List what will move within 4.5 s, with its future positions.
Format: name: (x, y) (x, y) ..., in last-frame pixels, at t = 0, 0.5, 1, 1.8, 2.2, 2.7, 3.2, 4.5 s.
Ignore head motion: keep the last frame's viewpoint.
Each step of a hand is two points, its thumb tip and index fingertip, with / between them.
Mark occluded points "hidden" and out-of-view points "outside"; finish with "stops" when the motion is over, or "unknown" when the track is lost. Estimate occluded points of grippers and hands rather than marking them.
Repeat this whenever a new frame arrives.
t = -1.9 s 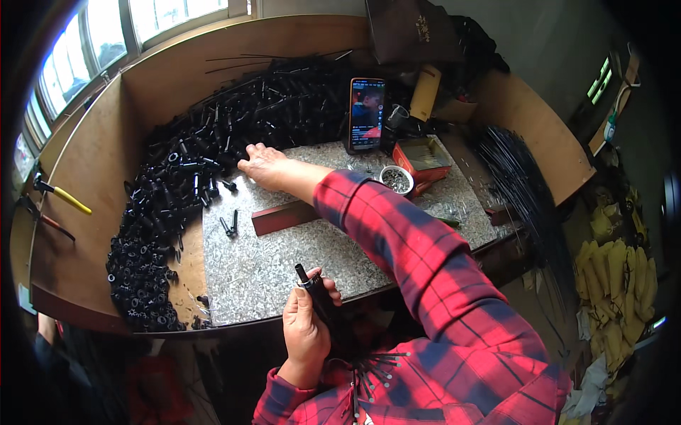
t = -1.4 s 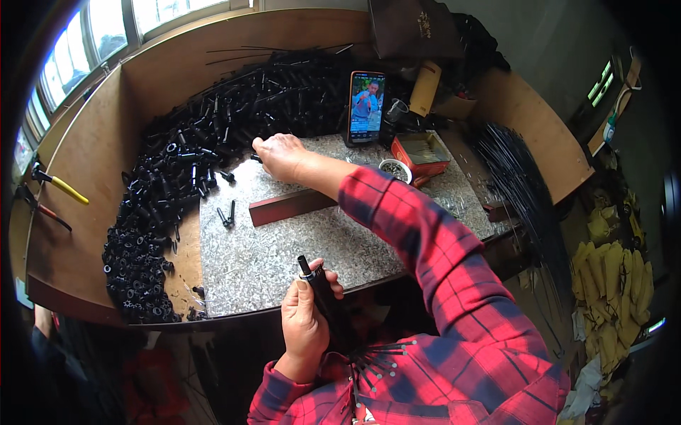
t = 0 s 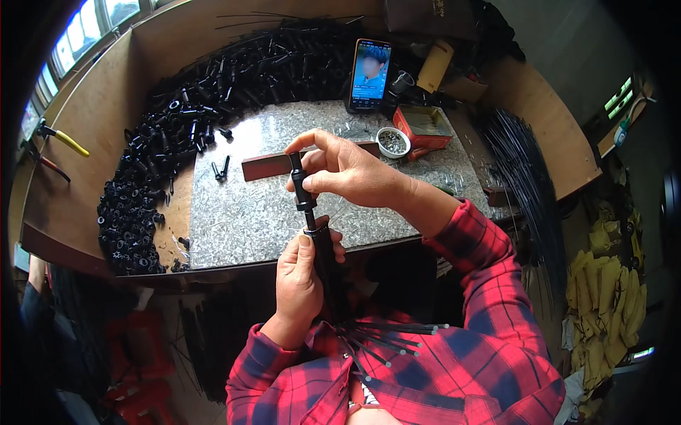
black plastic umbrella runner: (300, 183) (306, 180) (304, 183) (305, 197) stops
right hand: (304, 185)/(288, 153) (307, 180)/(295, 152) (306, 181)/(295, 152) (303, 206)/(288, 173) (307, 194)/(293, 170) (310, 193)/(292, 168) (306, 194)/(293, 171) (305, 196)/(296, 172)

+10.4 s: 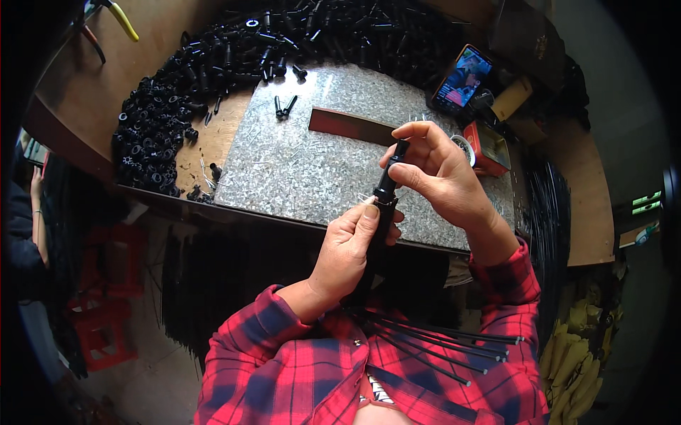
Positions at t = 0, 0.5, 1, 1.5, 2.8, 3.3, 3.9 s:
black plastic umbrella runner: (393, 169) (393, 171) (392, 171) (383, 173) (379, 174) (374, 174) (368, 171)
left hand: (373, 204)/(398, 211) (378, 209)/(400, 208) (375, 204)/(398, 214) (364, 204)/(385, 201) (368, 204)/(390, 211) (366, 203)/(388, 212) (357, 199)/(381, 197)
right hand: (394, 169)/(394, 135) (386, 173)/(399, 138) (383, 174)/(393, 143) (380, 187)/(388, 147) (381, 216)/(381, 193) (377, 215)/(371, 190) (368, 214)/(366, 178)

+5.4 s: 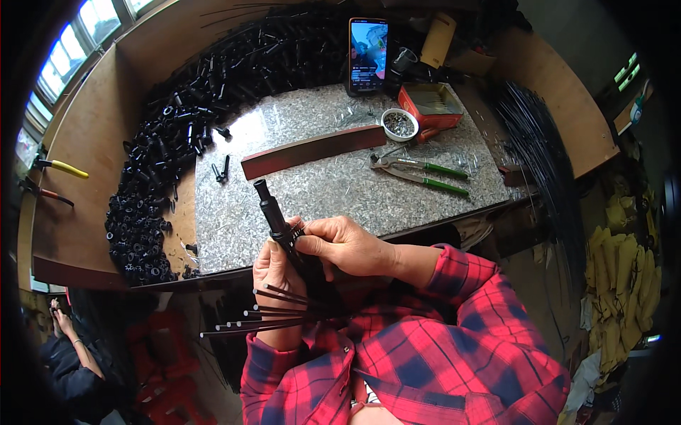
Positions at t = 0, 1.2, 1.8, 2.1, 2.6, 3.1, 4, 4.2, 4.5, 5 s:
black umbrella frame with ribs: (313, 276) (309, 279) (300, 275) (294, 270) (261, 265) (253, 264) (239, 276) (241, 276) (236, 281) (231, 285)
black plastic umbrella runner: (272, 211) (269, 210) (250, 214) (240, 207) (211, 211) (208, 213) (199, 229) (198, 231) (193, 239) (185, 249)
left hand: (272, 244)/(292, 223) (268, 240)/(286, 221) (264, 237)/(285, 210) (248, 234)/(253, 211) (232, 241)/(227, 231) (226, 247)/(217, 232) (216, 255)/(212, 246) (217, 258)/(215, 248) (211, 263)/(210, 252) (206, 267)/(205, 260)
right hand: (298, 243)/(288, 249) (294, 243)/(286, 252) (283, 244)/(289, 256) (273, 240)/(279, 248) (244, 244)/(259, 245) (242, 250)/(258, 250) (234, 259)/(252, 259) (233, 259)/(253, 260) (227, 266)/(247, 266) (222, 273)/(241, 273)

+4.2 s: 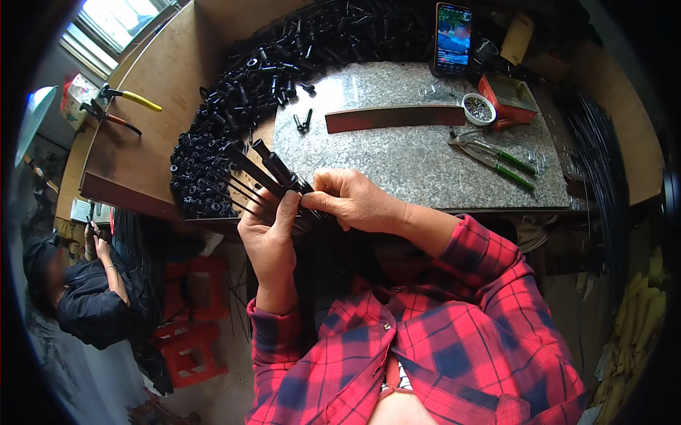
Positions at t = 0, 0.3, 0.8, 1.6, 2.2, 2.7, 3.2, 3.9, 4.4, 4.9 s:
black umbrella frame with ribs: (309, 217) (302, 221) (295, 225) (290, 233) (296, 231) (282, 234) (283, 237) (279, 239) (273, 242) (274, 247)
black plastic umbrella runner: (276, 166) (268, 173) (257, 182) (255, 192) (256, 193) (248, 202) (248, 202) (243, 207) (235, 214) (238, 220)
left hand: (289, 193)/(289, 184) (281, 197)/(282, 188) (275, 202)/(275, 196) (271, 215)/(272, 202) (282, 220)/(272, 204) (268, 219)/(262, 206) (268, 223)/(255, 210) (263, 225)/(253, 214) (256, 229)/(255, 220) (255, 235)/(254, 221)
right hand: (305, 199)/(323, 204) (297, 205)/(315, 211) (289, 211)/(308, 215) (290, 218)/(308, 224) (288, 213)/(306, 222) (283, 223)/(285, 229) (280, 225)/(282, 228) (275, 227)/(284, 229) (272, 237)/(285, 236) (277, 241)/(292, 241)

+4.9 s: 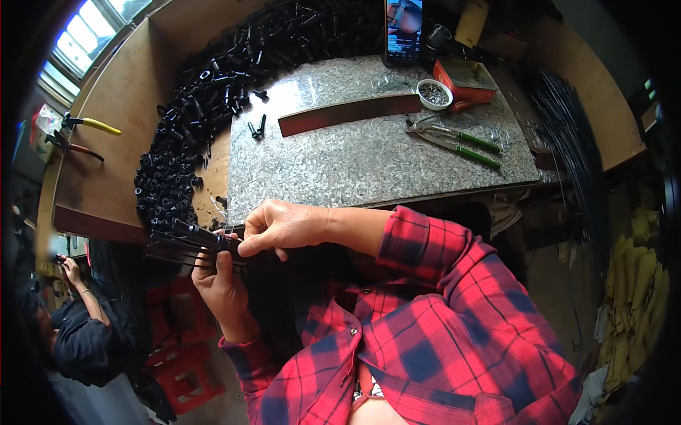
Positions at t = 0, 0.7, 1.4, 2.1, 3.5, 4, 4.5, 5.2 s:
black umbrella frame with ribs: (240, 258) (225, 241) (224, 250) (238, 255) (297, 243) (301, 233) (295, 239) (299, 230)
black plastic umbrella runner: (202, 236) (199, 225) (201, 238) (217, 248) (283, 231) (286, 224) (284, 229) (288, 217)
green-handled pincers: (452, 141) (452, 141) (452, 141) (452, 141) (393, 187) (378, 209) (376, 252) (378, 220)
left hand: (221, 249)/(218, 234) (232, 223)/(208, 216) (232, 234)/(215, 229) (255, 240)/(237, 234) (349, 274)/(305, 210) (346, 257)/(313, 209) (342, 265)/(325, 224) (330, 255)/(324, 209)
right hand: (242, 252)/(258, 250) (235, 227)/(249, 225) (243, 245)/(259, 239) (262, 251)/(263, 232) (426, 188)/(440, 168) (412, 208)/(421, 193) (407, 282)/(400, 255) (408, 232)/(406, 213)

